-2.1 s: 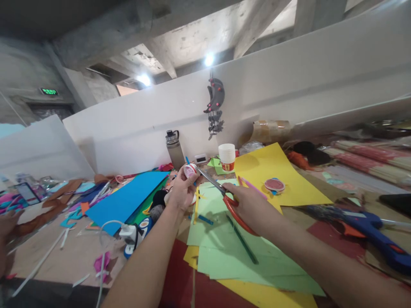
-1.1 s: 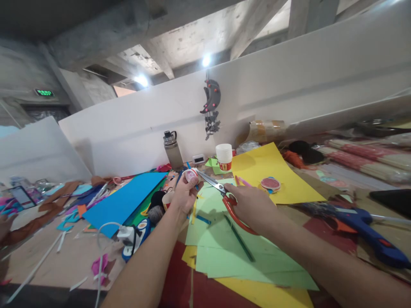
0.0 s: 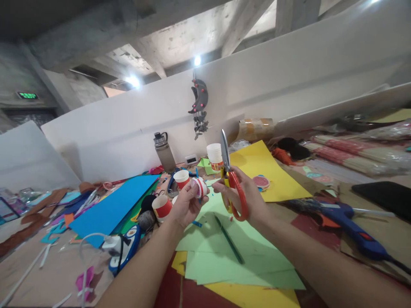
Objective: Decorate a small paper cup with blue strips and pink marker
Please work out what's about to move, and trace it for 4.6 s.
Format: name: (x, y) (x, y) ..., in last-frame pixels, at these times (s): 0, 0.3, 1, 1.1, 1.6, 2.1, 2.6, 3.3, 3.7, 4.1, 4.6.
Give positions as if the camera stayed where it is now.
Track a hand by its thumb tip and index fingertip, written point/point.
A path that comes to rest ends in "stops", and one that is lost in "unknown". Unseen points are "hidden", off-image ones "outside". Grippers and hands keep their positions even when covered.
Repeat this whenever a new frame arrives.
small cut-down paper cup with blue strips: (199, 187) (191, 182) (185, 177) (184, 177) (182, 182) stops
scissors with red and yellow handles: (230, 178) (223, 181) (220, 188) (223, 187) (219, 191) (219, 192) (219, 193) (218, 193) stops
left hand: (198, 183)/(201, 180) (188, 177)/(191, 174) (179, 174)/(186, 172) (178, 173)/(185, 171) (179, 174)/(181, 178) stops
right hand: (216, 182)/(219, 171) (210, 187)/(212, 174) (220, 191)/(214, 179) (226, 189)/(219, 178) (227, 193)/(216, 182) (226, 194)/(217, 185) (224, 195)/(217, 187) (224, 195)/(216, 187) (224, 196)/(216, 190) stops

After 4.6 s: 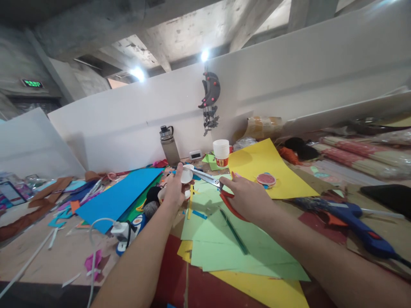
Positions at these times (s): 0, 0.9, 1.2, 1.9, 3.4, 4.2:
small cut-down paper cup with blue strips: (186, 175) (189, 177) (188, 177) (194, 170) (209, 179) (213, 187)
scissors with red and yellow handles: (221, 188) (221, 190) (221, 190) (231, 184) (233, 176) (234, 177)
left hand: (184, 165)/(186, 169) (188, 165)/(190, 173) (188, 165)/(188, 172) (192, 168)/(194, 165) (211, 177)/(208, 171) (219, 191)/(212, 175)
right hand: (226, 191)/(221, 183) (225, 192)/(222, 187) (225, 193)/(222, 188) (221, 184)/(219, 174) (216, 180)/(225, 170) (219, 181)/(223, 174)

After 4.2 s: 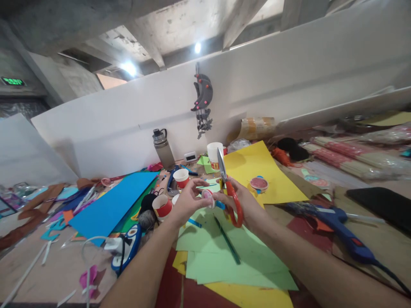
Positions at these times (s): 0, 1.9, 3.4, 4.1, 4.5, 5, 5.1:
small cut-down paper cup with blue strips: (207, 198) (177, 178) (205, 195) (207, 189) (179, 178) stops
scissors with red and yellow handles: (227, 187) (221, 208) (225, 191) (225, 188) (226, 194) (221, 208) (221, 208)
left hand: (213, 202)/(207, 184) (186, 187)/(181, 167) (205, 189)/(204, 185) (208, 189)/(206, 187) (178, 177)/(177, 181) stops
right hand: (213, 193)/(217, 182) (209, 210)/(209, 211) (212, 189)/(217, 191) (210, 189)/(218, 188) (214, 196)/(214, 195) (207, 209)/(210, 211) (207, 210)/(209, 211)

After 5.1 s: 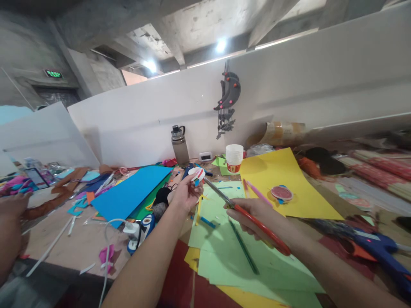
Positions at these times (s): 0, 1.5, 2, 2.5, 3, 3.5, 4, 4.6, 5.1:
scissors with red and yellow handles: (240, 210) (237, 212) (235, 213) (235, 211) (235, 211) (234, 213) (236, 211) (235, 210) (233, 205)
right hand: (225, 209)/(226, 212) (224, 215)/(226, 217) (223, 215)/(227, 217) (223, 211)/(228, 216) (224, 212)/(227, 217) (225, 214)/(225, 213) (225, 212)/(228, 217) (229, 211)/(231, 219) (230, 207)/(231, 213)

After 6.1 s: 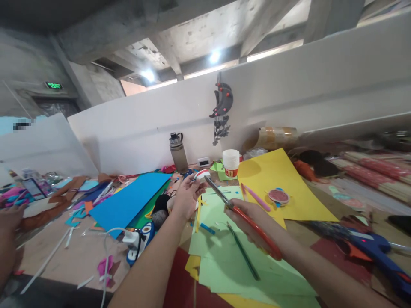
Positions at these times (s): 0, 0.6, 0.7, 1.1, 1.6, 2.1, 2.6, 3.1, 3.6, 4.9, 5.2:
small cut-down paper cup with blue strips: (202, 175) (201, 174) (201, 175) (201, 174) (201, 175) (201, 175) (201, 175) (200, 175) (195, 175) (230, 196) (229, 200)
scissors with red and yellow handles: (236, 210) (235, 208) (235, 208) (235, 208) (235, 209) (235, 209) (236, 210) (234, 209) (236, 211) (245, 233) (245, 233)
left hand: (200, 179)/(197, 175) (202, 180)/(199, 174) (201, 180)/(198, 174) (200, 179)/(197, 175) (200, 180)/(198, 175) (200, 180)/(197, 175) (199, 180)/(198, 175) (197, 180)/(196, 175) (195, 176)/(192, 173) (234, 199)/(230, 192) (232, 200)/(231, 195)
right hand: (225, 212)/(228, 215) (223, 210)/(228, 214) (223, 210)/(228, 214) (225, 210)/(227, 214) (225, 210)/(228, 215) (224, 211)/(225, 214) (225, 210)/(226, 216) (224, 212)/(229, 217) (226, 210)/(230, 219) (241, 194)/(240, 200) (237, 196)/(239, 198)

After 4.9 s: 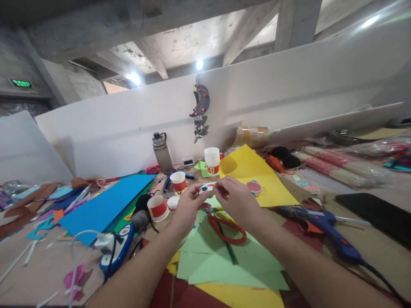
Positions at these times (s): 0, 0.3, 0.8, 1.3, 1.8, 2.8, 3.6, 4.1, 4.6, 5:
small cut-down paper cup with blue strips: (207, 190) (207, 194) (194, 186) (177, 180) (175, 179) (176, 180) stops
scissors with red and yellow handles: (220, 222) (220, 222) (220, 222) (212, 211) (212, 196) stops
left hand: (210, 192)/(208, 186) (209, 193)/(209, 190) (191, 180)/(193, 181) (174, 175)/(177, 176) (177, 177)/(177, 175) (179, 177)/(178, 175) stops
right hand: (217, 187)/(216, 192) (214, 189)/(217, 192) (212, 199)/(216, 202) (226, 215)/(218, 206) (215, 197)/(208, 185) (219, 202)/(211, 190) stops

